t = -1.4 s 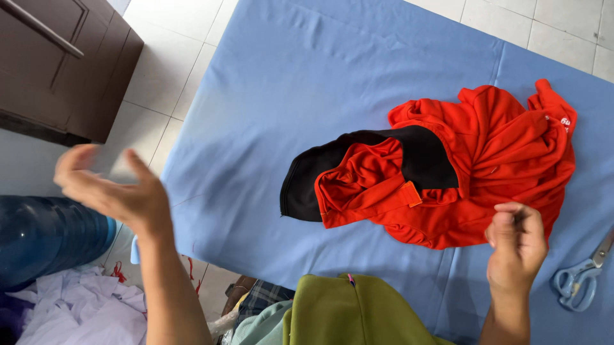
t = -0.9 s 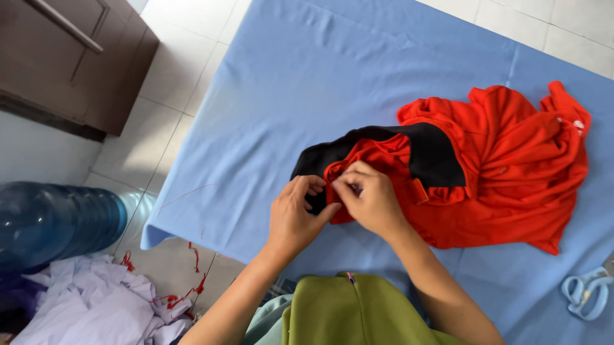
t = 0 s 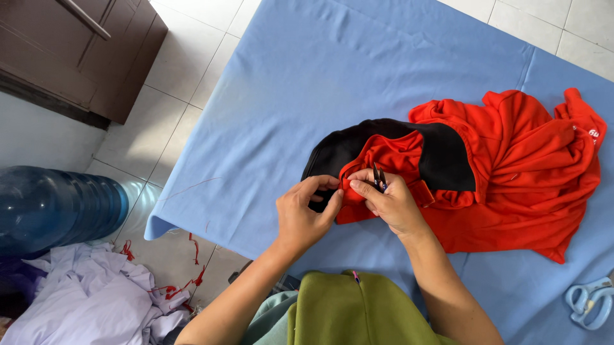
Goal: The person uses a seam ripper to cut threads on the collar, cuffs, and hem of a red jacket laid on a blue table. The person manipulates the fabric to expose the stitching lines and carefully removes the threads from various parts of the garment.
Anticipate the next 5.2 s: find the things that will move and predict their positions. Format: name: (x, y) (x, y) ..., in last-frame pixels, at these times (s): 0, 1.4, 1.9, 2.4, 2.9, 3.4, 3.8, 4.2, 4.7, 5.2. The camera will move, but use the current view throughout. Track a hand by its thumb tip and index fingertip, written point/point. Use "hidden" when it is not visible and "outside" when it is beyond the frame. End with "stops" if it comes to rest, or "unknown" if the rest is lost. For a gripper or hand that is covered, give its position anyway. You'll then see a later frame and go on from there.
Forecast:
red jacket with black collar: (477, 177) (474, 175) (475, 175) (475, 175) (475, 176) (477, 175) (478, 172) (457, 168) stops
black thread snips: (379, 179) (349, 202) (344, 201) (343, 201) (346, 198) (412, 205) (480, 213) (536, 193) outside (597, 227)
left hand: (344, 194)/(337, 190) (328, 197)/(330, 206) (331, 201)/(331, 209) (330, 201)/(330, 209) (331, 203)/(331, 212) (298, 167)/(305, 174) (374, 133)/(391, 131) (345, 119)/(353, 122) (351, 124)/(355, 123) (352, 126)/(355, 122)
right hand: (353, 188)/(350, 188) (346, 210)/(350, 198) (343, 210)/(347, 198) (341, 211)/(346, 199) (343, 206)/(348, 199) (454, 193)/(493, 178) (461, 188)/(463, 187) (514, 182)/(521, 183) (566, 267)/(570, 263) (564, 218)/(565, 222)

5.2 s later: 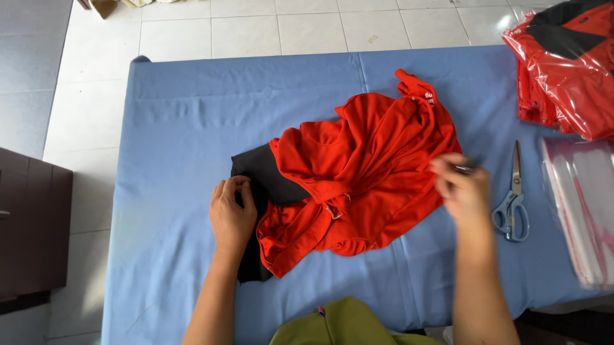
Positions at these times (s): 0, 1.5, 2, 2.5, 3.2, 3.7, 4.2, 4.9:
red jacket with black collar: (353, 174) (452, 94) (391, 152) (379, 183) (363, 189) (363, 179) (355, 166) (351, 168)
black thread snips: (463, 169) hidden hidden (499, 179) (409, 187) (340, 159) (339, 153) (337, 172)
left hand: (245, 192)/(247, 186) (27, 58)/outside (68, 10)/outside (205, 223)/(176, 233) (213, 208)/(208, 205) (297, 171)/(298, 177) (323, 180)/(309, 172) (297, 189)/(296, 189)

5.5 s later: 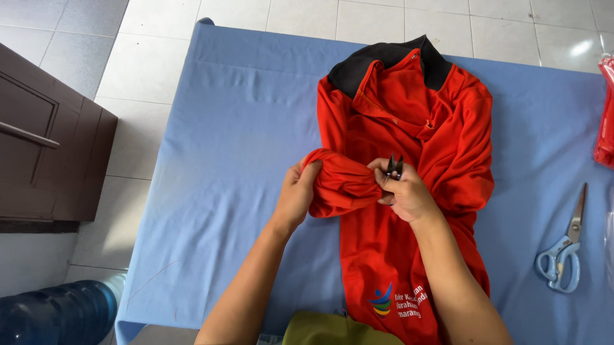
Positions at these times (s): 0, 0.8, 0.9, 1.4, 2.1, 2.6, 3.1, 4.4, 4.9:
red jacket with black collar: (403, 182) (410, 177) (410, 181) (413, 176) (412, 183) (422, 181) (421, 183) (417, 181) (421, 187)
black thread snips: (394, 169) (397, 162) (394, 167) (380, 171) (415, 165) (416, 168) hidden (415, 203) (399, 212)
left hand: (324, 163)/(334, 169) (343, 198)/(331, 190) (351, 195)/(339, 197) (333, 160)/(340, 187) (332, 168)/(314, 181) (378, 203)/(363, 204) (351, 204)/(366, 217) (387, 244)/(374, 260) (323, 208)/(329, 203)
right hand: (374, 176)/(369, 175) (382, 162)/(375, 168) (374, 161)/(367, 171) (363, 171)/(363, 186) (403, 165)/(394, 178) (397, 159)/(388, 175) (605, 321)/outside (392, 221)/(388, 227) (377, 225)/(381, 225)

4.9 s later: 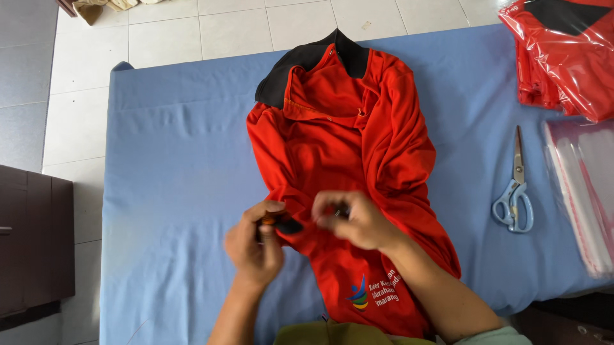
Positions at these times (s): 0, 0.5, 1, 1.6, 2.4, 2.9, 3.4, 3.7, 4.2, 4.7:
red jacket with black collar: (350, 182) (353, 188) (344, 189) (339, 186) (340, 183) (343, 186) (340, 189) stops
black thread snips: (341, 210) (450, 157) (381, 167) (360, 183) (358, 176) (365, 170) (363, 165) (364, 164) (360, 169) (364, 193)
left hand: (261, 230)/(269, 222) (181, 202)/(170, 195) (309, 178)/(311, 204) (319, 188)/(315, 207) (323, 191)/(318, 190) (299, 182)/(306, 190) (321, 188)/(312, 167) (325, 189)/(316, 181) (281, 183)/(294, 192) (288, 180)/(304, 187)
right hand: (323, 228)/(327, 227) (431, 165)/(432, 161) (335, 187)/(354, 149) (328, 191)/(335, 172) (336, 180)/(337, 167) (353, 178)/(350, 180) (346, 176)/(344, 180) (345, 170)/(346, 177) (342, 189)/(341, 171) (327, 199)/(335, 182)

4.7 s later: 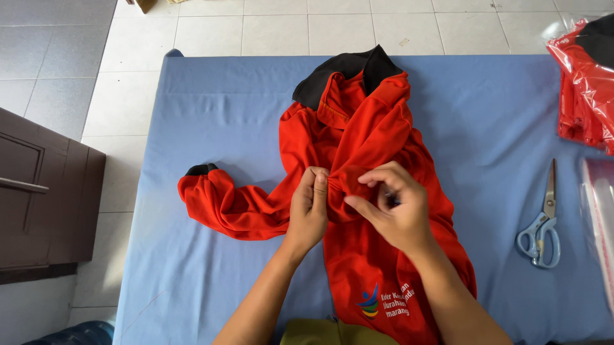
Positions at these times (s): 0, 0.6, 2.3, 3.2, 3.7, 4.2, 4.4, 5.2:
red jacket with black collar: (365, 192) (363, 196) (378, 200) (367, 190) stops
black thread snips: (392, 198) (401, 176) hidden (403, 163) (396, 173) (411, 163) (403, 166) (395, 172)
left hand: (319, 177)/(333, 186) (331, 183)/(330, 184) (356, 205)/(358, 197) (319, 195)/(327, 177) (366, 203)/(366, 205) (86, 328)/(96, 324) (191, 286)/(187, 281) (331, 176)/(346, 178)
right hand: (355, 200)/(365, 185) (372, 179)/(371, 191) outside (392, 162)/(383, 181) (380, 168)/(378, 180) (391, 159)/(389, 172) (381, 165)/(381, 175) (378, 194)/(374, 185)

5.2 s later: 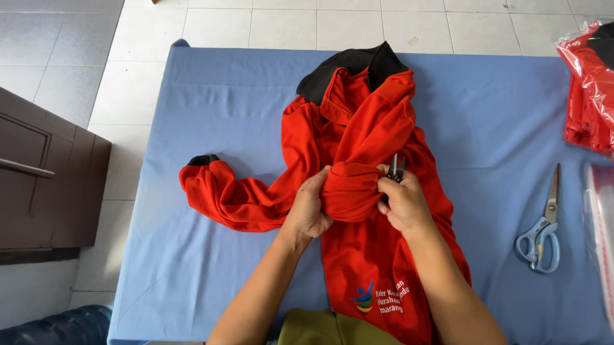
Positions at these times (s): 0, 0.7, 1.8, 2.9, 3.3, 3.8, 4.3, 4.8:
black thread snips: (395, 171) (366, 183) (389, 175) (407, 176) (402, 177) (400, 189) (486, 169) (416, 184)
left hand: (331, 171)/(346, 174) (314, 172)/(326, 178) (337, 189)/(340, 188) (357, 199)/(348, 192) (364, 200)/(348, 194) (295, 175)/(307, 184) (287, 173)/(288, 177) (342, 209)/(354, 163)
right hand: (378, 192)/(374, 182) (360, 199)/(356, 207) (366, 184)/(358, 181) (375, 184)/(372, 177) (367, 191)/(377, 189) (366, 202)/(370, 171) (476, 144)/(470, 155) (381, 189)/(383, 189)

